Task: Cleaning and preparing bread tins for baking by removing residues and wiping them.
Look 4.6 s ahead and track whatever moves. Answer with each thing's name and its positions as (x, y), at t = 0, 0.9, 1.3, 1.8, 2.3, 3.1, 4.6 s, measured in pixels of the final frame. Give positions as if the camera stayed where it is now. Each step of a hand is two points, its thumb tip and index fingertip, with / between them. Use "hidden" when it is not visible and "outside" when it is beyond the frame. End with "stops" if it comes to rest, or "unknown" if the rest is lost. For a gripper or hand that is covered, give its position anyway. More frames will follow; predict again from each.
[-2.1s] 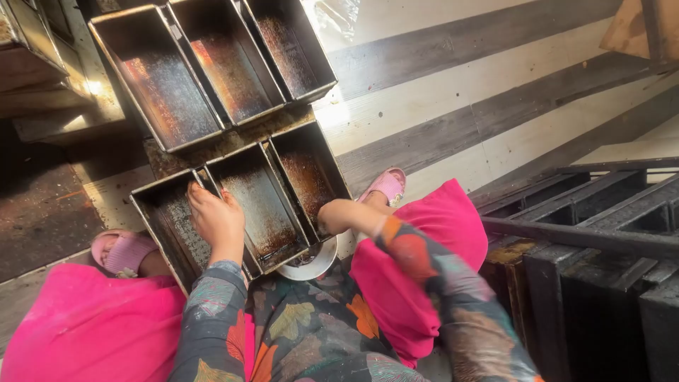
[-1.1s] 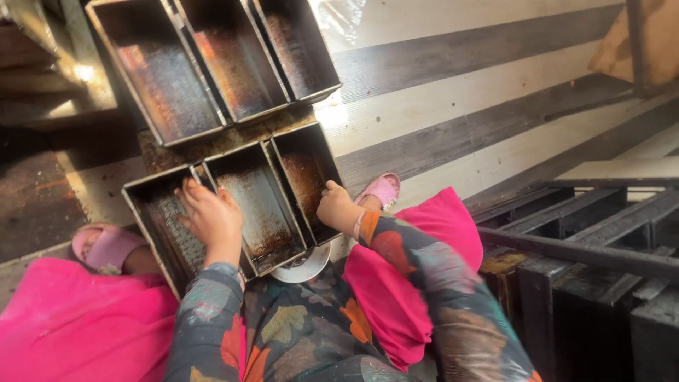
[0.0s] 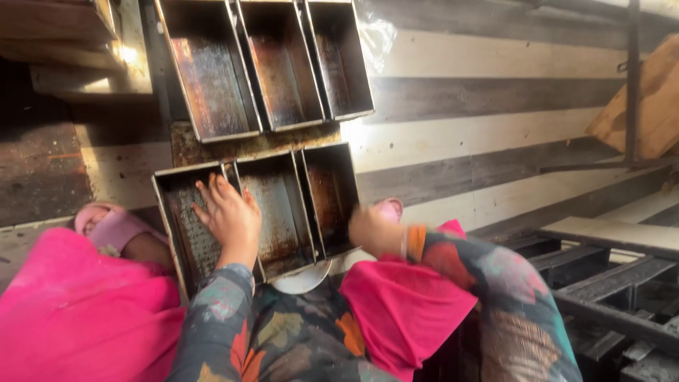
three-compartment metal bread tin: (269, 212) (268, 212) (268, 210) (267, 210) (269, 208) (269, 203) (263, 192)
small greasy wiping rag: hidden (323, 176) (302, 155) (317, 155) (326, 154) hidden (369, 223)
left hand: (245, 192)/(217, 177) (241, 190)/(212, 175) (243, 189)/(214, 173) (246, 189)/(216, 173) (245, 185)/(215, 170) (243, 183)/(212, 168) (180, 215)/(132, 207)
right hand: (355, 233)/(358, 228) (326, 184)/(313, 167) (300, 153)/(305, 148) (317, 145)/(320, 143) (331, 156)/(335, 144) (313, 165)/(312, 166) (382, 227)/(373, 207)

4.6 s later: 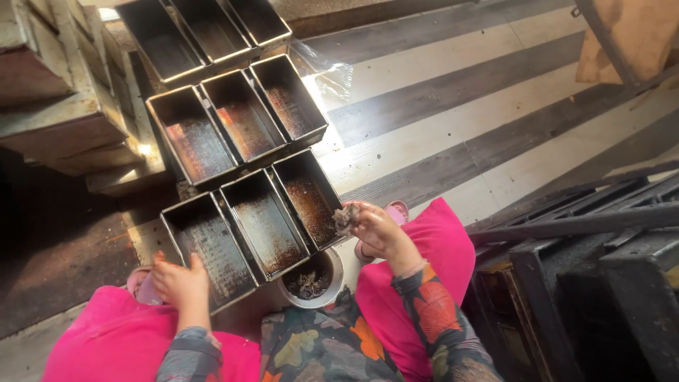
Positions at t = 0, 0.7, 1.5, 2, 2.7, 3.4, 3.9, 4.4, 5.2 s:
three-compartment metal bread tin: (260, 223) (286, 206) (279, 225) (282, 221) (290, 209) (274, 220) (288, 219) (296, 203) (299, 213)
small greasy wiping rag: (344, 219) (308, 231) (289, 243) (280, 248) (303, 286) hidden hidden (312, 274) (328, 272)
left hand: (194, 254)/(158, 255) (232, 245)/(222, 240) (231, 250)/(220, 242) (231, 248)/(222, 240) (219, 237)/(209, 231) (209, 242)/(198, 236) (222, 245)/(213, 238) (229, 240)/(215, 231) (222, 242)/(218, 235)
right hand: (355, 218)/(344, 204) (313, 226)/(309, 220) (287, 255)/(287, 247) (289, 267)/(291, 260) (301, 290)/(301, 293) (308, 316)/(307, 315) (309, 288)/(312, 278) (317, 275)/(318, 272) (323, 277)/(318, 268)

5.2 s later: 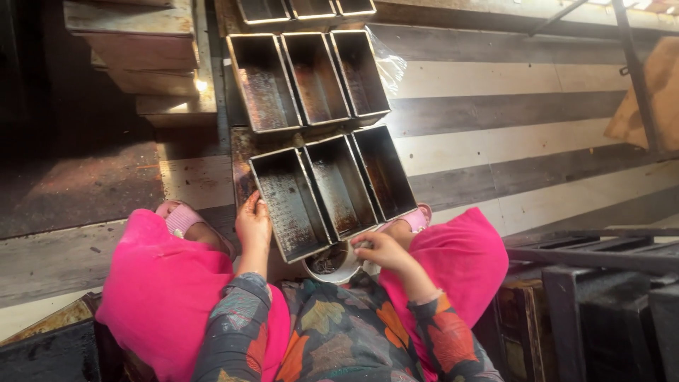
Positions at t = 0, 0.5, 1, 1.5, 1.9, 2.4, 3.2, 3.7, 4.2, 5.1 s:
small greasy wiping rag: (361, 248) (272, 178) hidden hidden hidden hidden hidden (278, 168) (274, 169) hidden
left hand: (261, 200)/(257, 192) (270, 201)/(265, 191) (270, 198)/(265, 191) (266, 192)/(264, 186) (271, 190)/(265, 190) (267, 191)/(261, 192) (266, 190)/(257, 191) (268, 190)/(256, 176) stops
right hand: (355, 252)/(350, 243) (270, 174)/(266, 165) (266, 202)/(257, 203) (253, 154)/(241, 171) (279, 242)/(289, 256) (302, 260)/(302, 255) (315, 259)/(312, 258) (274, 175)/(280, 165) (276, 169)/(282, 164) (264, 186)/(262, 176)

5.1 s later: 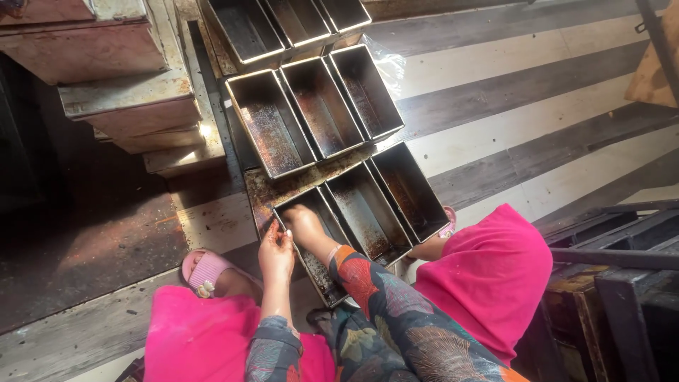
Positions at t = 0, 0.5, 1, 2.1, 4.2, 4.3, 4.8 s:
three-compartment metal bread tin: (366, 216) (369, 215) (365, 220) (351, 209) outside outside hidden
small greasy wiping rag: hidden hidden hidden (467, 207) (485, 198) (498, 197) (470, 220)
left hand: (289, 231)/(279, 218) (293, 233)/(279, 221) (290, 232)/(275, 218) (377, 258)/(376, 255) outside (268, 321)/(250, 308) (338, 188)/(332, 156)
right hand: (288, 224)/(284, 214) (315, 237)/(313, 233) (333, 282)/(332, 278) (478, 212)/(477, 203) (552, 207)/(531, 193) (528, 204)/(509, 187) (487, 226)/(481, 216)

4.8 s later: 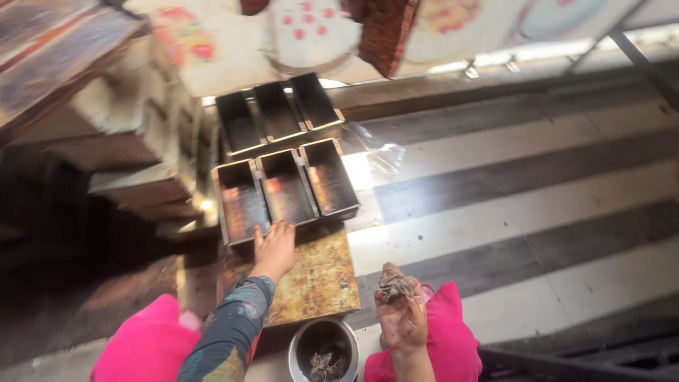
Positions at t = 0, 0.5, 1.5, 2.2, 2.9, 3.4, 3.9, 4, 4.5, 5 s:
three-compartment metal bread tin: (285, 191) (285, 219) (301, 258) (296, 268) (302, 264) (297, 267) stops
small greasy wiping rag: (394, 283) (381, 280) (342, 332) (341, 336) (341, 338) (337, 324) (339, 333) (340, 334) (344, 330) (335, 325)
left hand: (295, 249)/(291, 222) (296, 265)/(289, 257) (250, 290)/(224, 277) (231, 307)/(216, 299) (242, 302)/(231, 294) (239, 309)/(227, 298) (240, 312)/(229, 301) (240, 311)/(228, 301) (242, 311)/(232, 302) (238, 307)/(226, 297)
right hand: (409, 290)/(407, 280) (393, 289)/(397, 275) (337, 341)/(347, 334) (328, 344)/(331, 339) (339, 352)/(342, 342) (331, 326)/(338, 328) (333, 345)/(338, 333) (336, 347)/(335, 334) (342, 345)/(337, 329) (331, 335)/(333, 318)

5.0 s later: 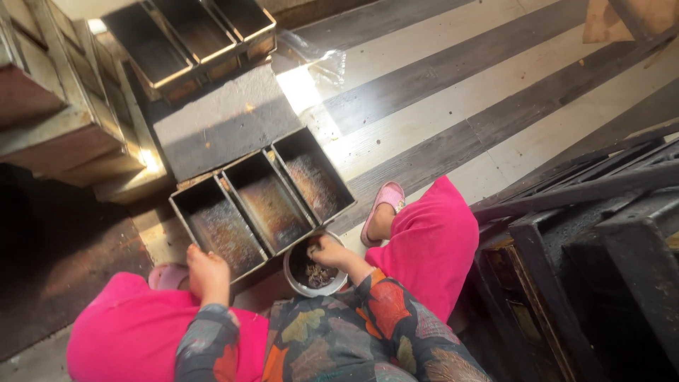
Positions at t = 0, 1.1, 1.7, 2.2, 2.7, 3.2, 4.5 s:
small greasy wiping rag: (314, 246) (304, 165) (314, 211) (285, 163) (326, 224) (329, 227) hidden
left hand: (210, 252)/(193, 246) (249, 204)/(222, 195) (250, 207)/(222, 199) (254, 205)/(227, 195) (251, 202)/(223, 191) (248, 201)/(221, 189) (247, 209)/(221, 199)
right hand: (312, 256)/(310, 241) (303, 163)/(300, 160) (291, 220)/(305, 202) (271, 163)/(282, 167) (335, 229)/(327, 229) (348, 226)/(342, 230) (333, 180)/(329, 171)

